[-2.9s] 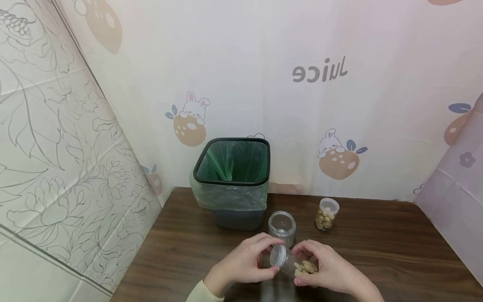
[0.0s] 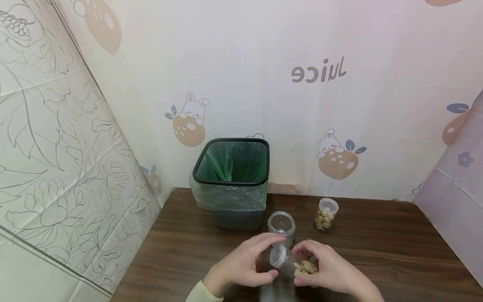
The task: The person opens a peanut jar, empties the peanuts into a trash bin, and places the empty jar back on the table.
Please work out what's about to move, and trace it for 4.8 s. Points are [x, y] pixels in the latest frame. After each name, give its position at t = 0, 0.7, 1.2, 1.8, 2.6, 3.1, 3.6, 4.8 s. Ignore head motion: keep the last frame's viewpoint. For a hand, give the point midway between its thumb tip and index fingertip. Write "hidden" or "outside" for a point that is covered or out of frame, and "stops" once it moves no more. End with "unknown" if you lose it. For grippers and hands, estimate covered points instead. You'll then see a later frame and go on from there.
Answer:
clear plastic peanut jar: [297, 265] [297, 265] [296, 265] [297, 265] [297, 265] [298, 264] [302, 263] [318, 260]
small clear plastic lid: [278, 256] [278, 256] [278, 256] [278, 256] [276, 253] [273, 250] [261, 247] [225, 249]
left hand: [289, 258] [287, 258] [288, 259] [289, 257] [287, 255] [284, 251] [273, 247] [234, 251]
right hand: [303, 268] [303, 268] [303, 268] [303, 269] [303, 269] [304, 267] [309, 267] [327, 267]

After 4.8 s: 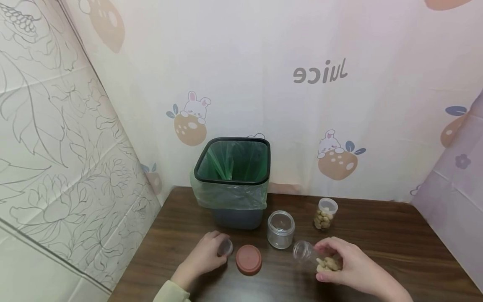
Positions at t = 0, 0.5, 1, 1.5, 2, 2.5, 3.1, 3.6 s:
clear plastic peanut jar: [317, 259] [321, 255] [326, 244] [330, 238] [331, 226] [334, 217] [335, 194] [321, 163]
left hand: [234, 249] [234, 252] [234, 244] [207, 214] [201, 168] [217, 163] [222, 162] [221, 162]
right hand: [326, 265] [329, 260] [334, 249] [338, 243] [338, 232] [341, 222] [341, 198] [325, 164]

